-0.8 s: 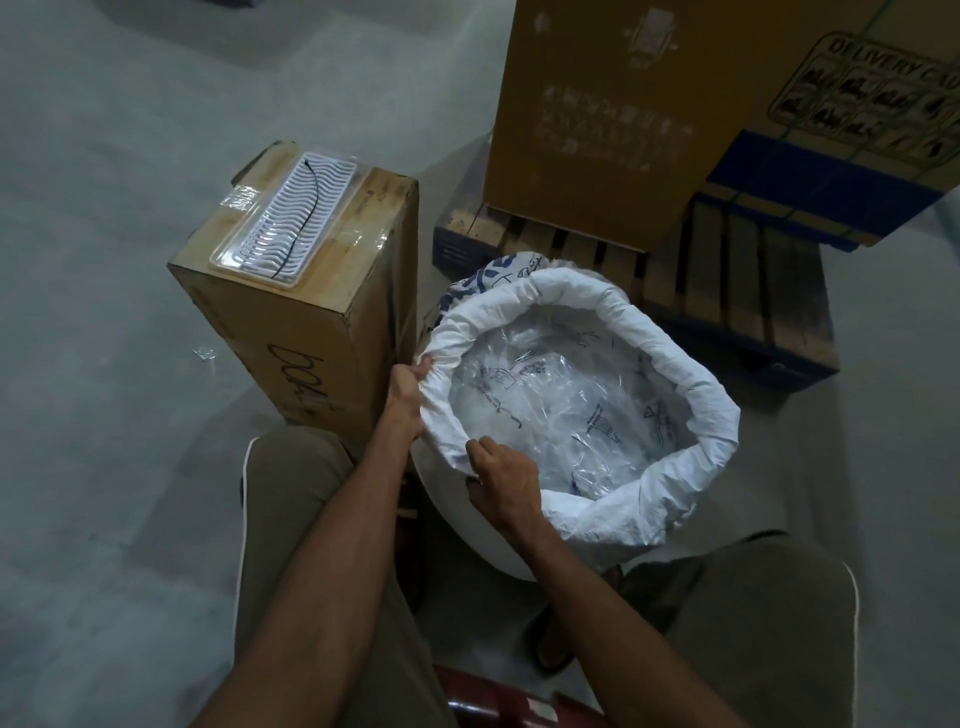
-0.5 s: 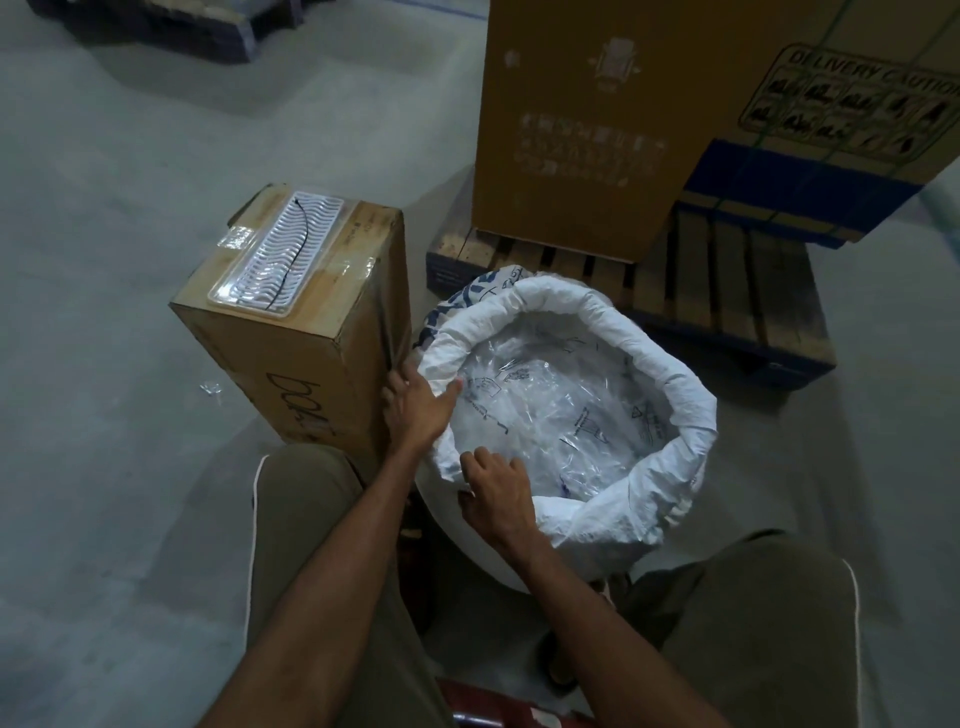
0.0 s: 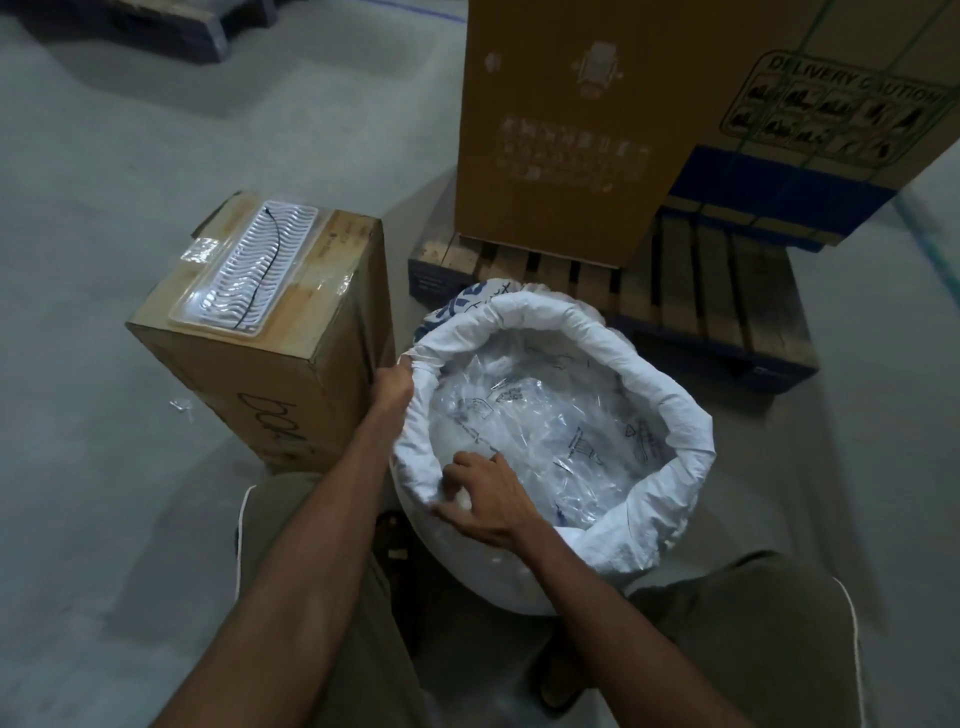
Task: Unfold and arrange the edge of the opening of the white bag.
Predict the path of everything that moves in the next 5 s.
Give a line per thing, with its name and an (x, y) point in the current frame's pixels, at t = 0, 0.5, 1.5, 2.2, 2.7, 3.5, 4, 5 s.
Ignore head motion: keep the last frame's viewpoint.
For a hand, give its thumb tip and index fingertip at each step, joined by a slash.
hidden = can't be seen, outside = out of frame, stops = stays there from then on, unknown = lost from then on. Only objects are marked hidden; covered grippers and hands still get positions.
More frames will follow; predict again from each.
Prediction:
white woven sack with rolled rim: (547, 441) (547, 428) (549, 421) (551, 429) (544, 430) (553, 443) stops
left hand: (405, 361)/(394, 376) (460, 328)/(445, 320) (493, 303)/(484, 307) (550, 322)/(532, 300) (573, 353)/(589, 311) (633, 371)/(635, 353) (635, 401)/(675, 375) (685, 414)/(674, 414)
right hand: (430, 501)/(455, 498) (481, 332)/(475, 311) (535, 304)/(553, 281) (559, 308)/(574, 306) (619, 299)/(612, 327) (670, 333)/(639, 369) (708, 376)/(684, 401) (706, 436)/(697, 463)

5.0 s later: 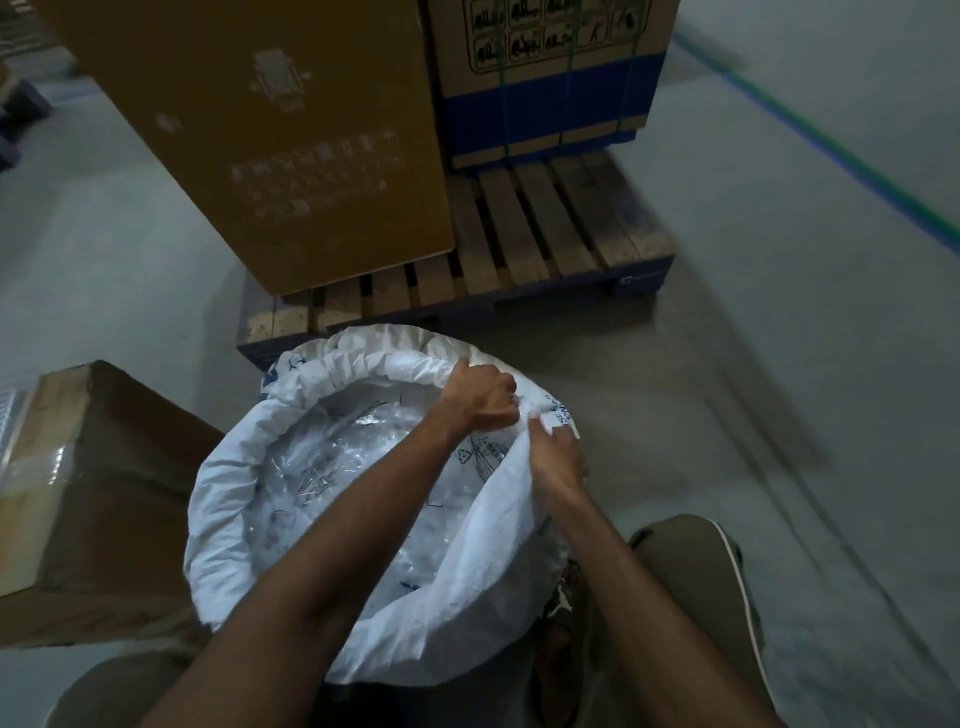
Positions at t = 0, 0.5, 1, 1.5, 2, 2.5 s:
white woven sack with rolled rim: (382, 503) (383, 511) (379, 546) (387, 547) stops
left hand: (508, 399)/(495, 407) (516, 470)/(502, 435) (531, 565)/(513, 569) (467, 613)/(474, 579) (452, 669)/(428, 599) (447, 695)/(466, 678)
right hand: (536, 412)/(553, 435) (533, 450)/(536, 465) (513, 522)/(524, 541) (542, 528)/(525, 530) (502, 580)/(499, 543) (504, 588)/(533, 583)

